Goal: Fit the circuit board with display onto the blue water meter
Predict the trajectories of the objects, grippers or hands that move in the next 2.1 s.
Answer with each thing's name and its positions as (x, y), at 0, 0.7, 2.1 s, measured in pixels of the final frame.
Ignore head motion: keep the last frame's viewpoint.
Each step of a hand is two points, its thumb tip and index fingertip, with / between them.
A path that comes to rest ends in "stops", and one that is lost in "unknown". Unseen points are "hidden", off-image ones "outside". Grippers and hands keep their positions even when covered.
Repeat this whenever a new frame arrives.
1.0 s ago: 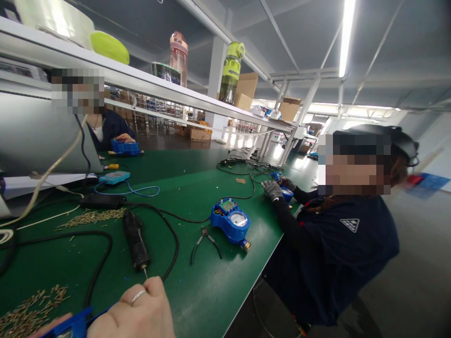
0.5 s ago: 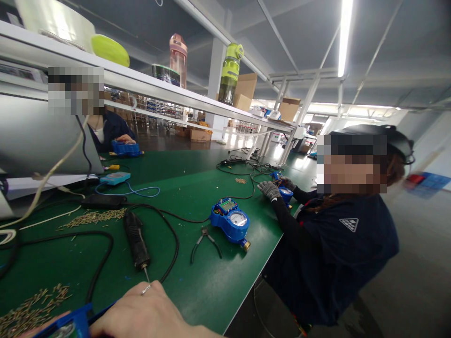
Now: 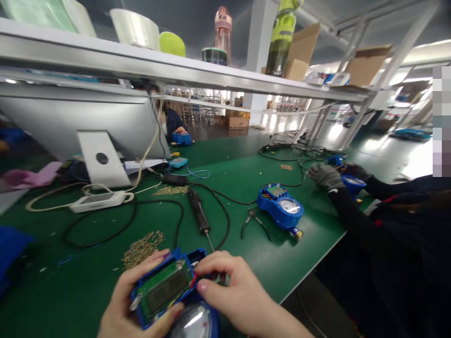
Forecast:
left hand: (180, 295)/(158, 265) (178, 306)/(151, 270) (175, 308)/(145, 272)
right hand: (196, 287)/(188, 278) (193, 287)/(187, 283) (194, 296)/(193, 293)

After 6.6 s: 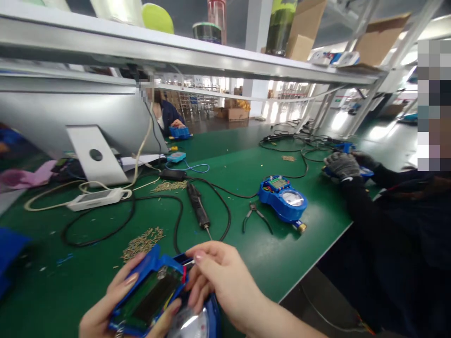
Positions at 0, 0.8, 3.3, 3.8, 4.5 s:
circuit board with display in blue holder: (149, 297) (146, 307) outside (180, 300) (183, 267)
left hand: (177, 292)/(148, 278) (171, 304)/(130, 291) (157, 316)/(149, 323) (160, 276)/(168, 282) (152, 283)/(154, 294)
right hand: (191, 248)/(184, 257) (184, 285)/(178, 271) (201, 316)/(184, 309) (204, 290)/(193, 277) (196, 267)/(196, 271)

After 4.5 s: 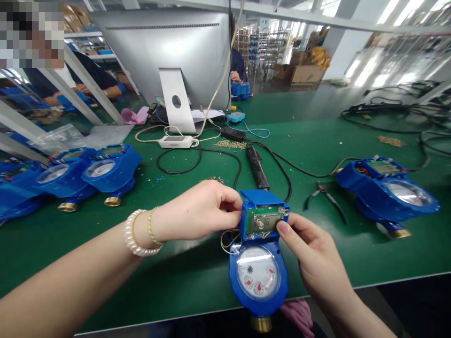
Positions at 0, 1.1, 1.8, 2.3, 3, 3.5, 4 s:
circuit board with display in blue holder: (264, 219) (262, 218) (258, 218) (255, 219) (255, 217) (253, 220) (255, 226)
left hand: (239, 220)/(239, 229) (249, 228)/(228, 232) (244, 222)/(229, 231) (238, 225)/(226, 232) (237, 225)/(232, 229) (240, 233)/(223, 241) (238, 231)/(223, 242)
right hand: (276, 224)/(271, 227) (276, 221)/(277, 232) (276, 244)/(281, 194) (287, 226)/(275, 222) (299, 231)/(272, 222) (279, 236)/(273, 234) (299, 236)/(279, 238)

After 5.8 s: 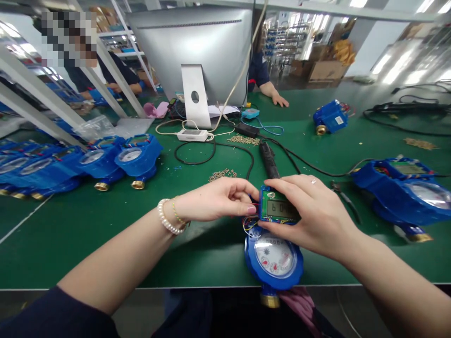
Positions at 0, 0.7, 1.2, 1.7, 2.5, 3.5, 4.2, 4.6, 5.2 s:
left hand: (260, 212)/(258, 206) (262, 199)/(258, 188) (253, 241)/(248, 227) (265, 230)/(253, 220) (264, 211)/(253, 220) (254, 224)/(255, 222) (249, 207)/(253, 208) (256, 224)/(246, 212) (263, 208)/(249, 216)

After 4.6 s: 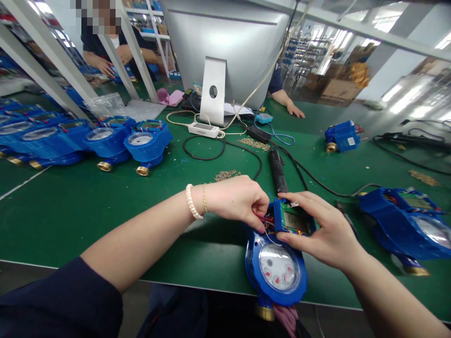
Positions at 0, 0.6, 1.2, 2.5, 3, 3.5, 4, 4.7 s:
left hand: (264, 233)/(255, 219) (273, 217)/(257, 223) (288, 233)/(267, 226) (271, 218)/(264, 218) (275, 232)/(263, 222) (271, 216)/(269, 213) (270, 221)/(268, 212) (270, 232)/(268, 215)

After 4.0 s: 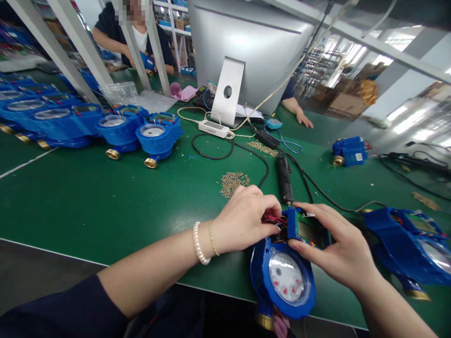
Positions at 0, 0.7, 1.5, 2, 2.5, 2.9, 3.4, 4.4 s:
circuit board with display in blue holder: (309, 229) (305, 231) (307, 232) (308, 227) (307, 232) (300, 233) (294, 230) (293, 232)
left hand: (280, 229)/(280, 220) (280, 240)/(278, 222) (276, 225)/(275, 232) (281, 236)/(276, 239) (285, 231)/(275, 236) (274, 230)/(273, 238) (267, 224)/(269, 228) (290, 243)/(295, 213)
right hand: (289, 239)/(295, 207) (287, 239)/(292, 207) (289, 241)/(295, 208) (288, 235)/(291, 206) (285, 241)/(291, 209) (281, 241)/(289, 209) (278, 237)/(282, 209) (300, 226)/(292, 205)

